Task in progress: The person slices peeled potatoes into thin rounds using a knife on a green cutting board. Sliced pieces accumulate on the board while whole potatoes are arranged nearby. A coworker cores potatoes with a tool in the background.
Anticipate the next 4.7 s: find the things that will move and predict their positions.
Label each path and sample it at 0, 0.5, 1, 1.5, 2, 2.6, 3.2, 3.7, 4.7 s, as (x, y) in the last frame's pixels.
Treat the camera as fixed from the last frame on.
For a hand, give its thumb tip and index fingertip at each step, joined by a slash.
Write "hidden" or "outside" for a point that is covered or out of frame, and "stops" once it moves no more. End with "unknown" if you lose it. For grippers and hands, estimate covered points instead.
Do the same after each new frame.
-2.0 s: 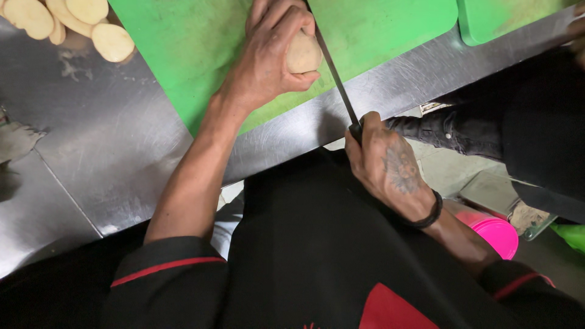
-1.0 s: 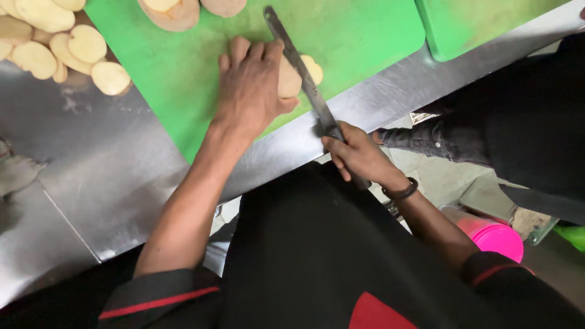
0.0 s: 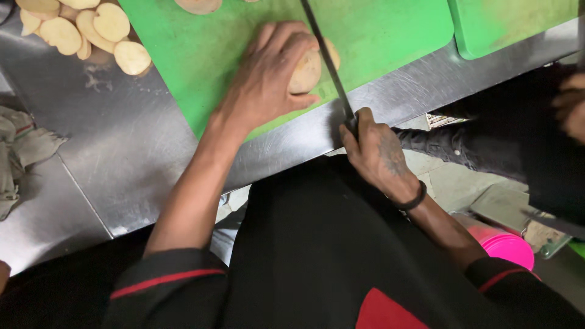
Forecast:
long knife with black handle: (336, 80) (339, 80) (352, 79) (351, 80) (339, 84) (335, 86) (333, 87) (329, 85) (361, 69)
large potato: (304, 69) (303, 67) (291, 64) (292, 60) (295, 62) (301, 65) (300, 65) (300, 66) (263, 76)
left hand: (310, 98)/(308, 44) (309, 92)/(307, 46) (295, 58)/(283, 45) (294, 92)/(288, 26) (298, 97)/(290, 31) (305, 82)/(303, 49) (306, 82)/(303, 50) (306, 82)/(304, 50) (284, 100)/(252, 48)
right hand: (344, 129)/(362, 127) (345, 127)/(363, 126) (360, 114)/(356, 126) (358, 115)/(358, 127) (346, 127)/(364, 126) (343, 131)/(362, 128) (338, 130)/(355, 129) (334, 125)/(351, 128) (368, 119)/(365, 130)

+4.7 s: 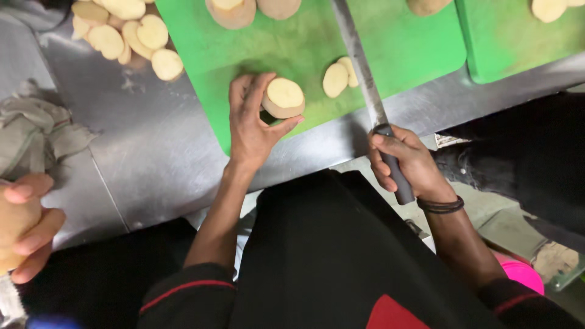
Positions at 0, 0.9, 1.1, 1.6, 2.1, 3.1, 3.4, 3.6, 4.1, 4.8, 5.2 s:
long knife with black handle: (370, 93) (424, 76) (418, 82) (419, 91) (417, 85) (413, 60) (408, 64) (402, 71) (406, 65) (396, 87) (410, 124)
large potato: (282, 99) (335, 13) (335, 13) (341, 15) outside (287, 11) stops
trimmed potato: (230, 11) (230, 11) (230, 11) (230, 11) (230, 11) outside (196, 6) (186, 38) stops
trimmed potato: (279, 7) (279, 7) (279, 7) (270, 5) outside (220, 1) stops
left hand: (298, 119)/(272, 73) (284, 85)/(273, 71) (196, 72)/(171, 57) (353, 48)/outside (349, 30)/outside outside (263, 18)/outside (234, 77)/(161, 48) (200, 113)/(146, 84) (173, 34)/(139, 4) outside
right hand: (377, 138)/(374, 149) (399, 127)/(398, 135) (394, 133)/(393, 139) (396, 136)/(394, 141) (396, 137)/(392, 142) (394, 119)/(393, 127) (390, 119)/(389, 126) (388, 123)/(388, 134) (391, 119)/(392, 126) (384, 140)/(382, 144) (561, 55)/outside

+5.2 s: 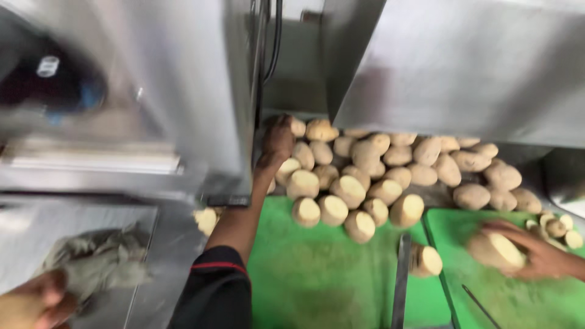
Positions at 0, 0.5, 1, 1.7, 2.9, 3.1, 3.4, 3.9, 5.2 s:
long knife with black handle: (400, 292) (408, 280) (395, 265) (362, 285) (355, 269) (354, 269) (353, 271) (355, 274) (356, 277)
oval potato: (294, 126) (285, 99) (322, 244) (332, 250) (338, 257) (338, 258) (337, 257) (337, 257) (336, 251)
left hand: (291, 131)/(291, 115) (294, 112)/(286, 100) (332, 247)/(320, 221) (330, 274)/(327, 229) (340, 273)/(341, 246) (340, 271)/(342, 248) (340, 270)/(342, 249) (341, 270)/(342, 248) (340, 264)/(335, 240)
right hand: (486, 269)/(462, 222) (439, 282)/(443, 276) (384, 303)/(382, 307) (366, 327)/(378, 328) (361, 313)/(374, 314) (360, 313)/(372, 315) (358, 314)/(371, 317) (357, 311)/(368, 311) (357, 313)/(360, 319)

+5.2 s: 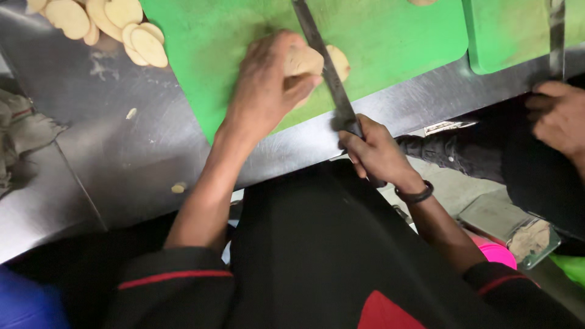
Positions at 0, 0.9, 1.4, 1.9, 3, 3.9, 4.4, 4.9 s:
long knife with black handle: (337, 91) (351, 90) (332, 92) (332, 96) (336, 108) (408, 50) (412, 50) (425, 42)
oval potato: (302, 64) (310, 76) (308, 80) (310, 81) (264, 60) outside stops
left hand: (312, 82)/(297, 44) (316, 103)/(307, 52) (312, 97)/(308, 58) (309, 97)/(305, 62) (291, 82)/(258, 42) (321, 9)/outside (233, 48)/(224, 29) outside
right hand: (343, 135)/(347, 139) (354, 130)/(361, 138) (343, 141)/(359, 135) (339, 137)/(353, 135) (345, 141)/(345, 152) (381, 105)/(380, 109) (383, 107)/(382, 112) (394, 98)/(388, 102)

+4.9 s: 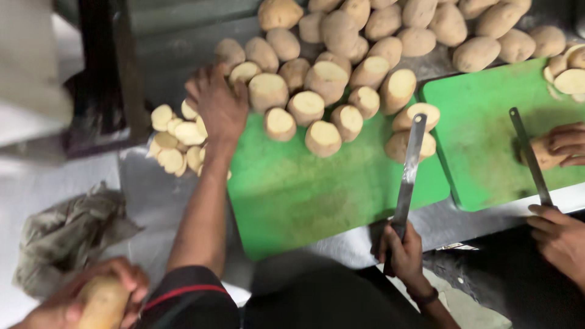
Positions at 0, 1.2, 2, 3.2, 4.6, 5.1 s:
long knife with black handle: (406, 187) (378, 196) (320, 217) (320, 223) (319, 218) (316, 217)
left hand: (243, 86)/(227, 72) (302, 231)/(295, 189) (309, 230)/(304, 201) (309, 223)/(303, 202) (299, 222)/(271, 203) (304, 237)/(291, 205)
right hand: (390, 227)/(386, 229) (368, 241)/(374, 244) (336, 260)/(346, 251) (328, 255)/(341, 256) (330, 261)/(344, 260) (332, 261)/(344, 257)

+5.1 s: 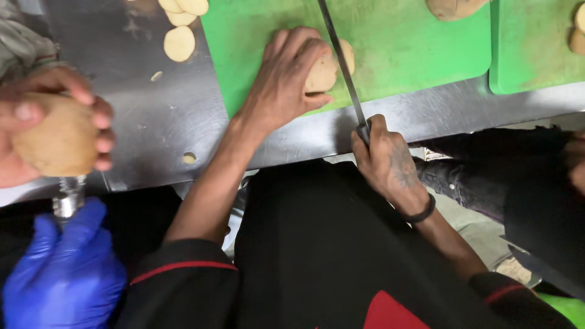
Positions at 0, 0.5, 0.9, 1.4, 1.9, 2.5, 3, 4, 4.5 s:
long knife with black handle: (347, 78) (355, 82) (350, 85) (346, 80) (343, 84) (343, 82) (421, 60) (421, 69) (419, 81)
small round potato: (319, 71) (312, 66) (327, 67) (326, 67) (324, 65) (305, 53) (316, 4) outside outside
left hand: (328, 101)/(323, 51) (312, 61)/(298, 29) (327, 88)/(329, 54) (326, 81)/(328, 55) (325, 81)/(328, 50) (327, 83)/(304, 23) (325, 42)/outside (226, 3)/outside (356, 33)/outside
right hand: (355, 135)/(371, 131) (361, 131)/(375, 130) (356, 133)/(372, 133) (348, 123)/(363, 122) (340, 120)/(356, 120) (350, 139)/(359, 138) (390, 117)/(394, 127) (393, 126)/(390, 128) (391, 131)/(388, 137)

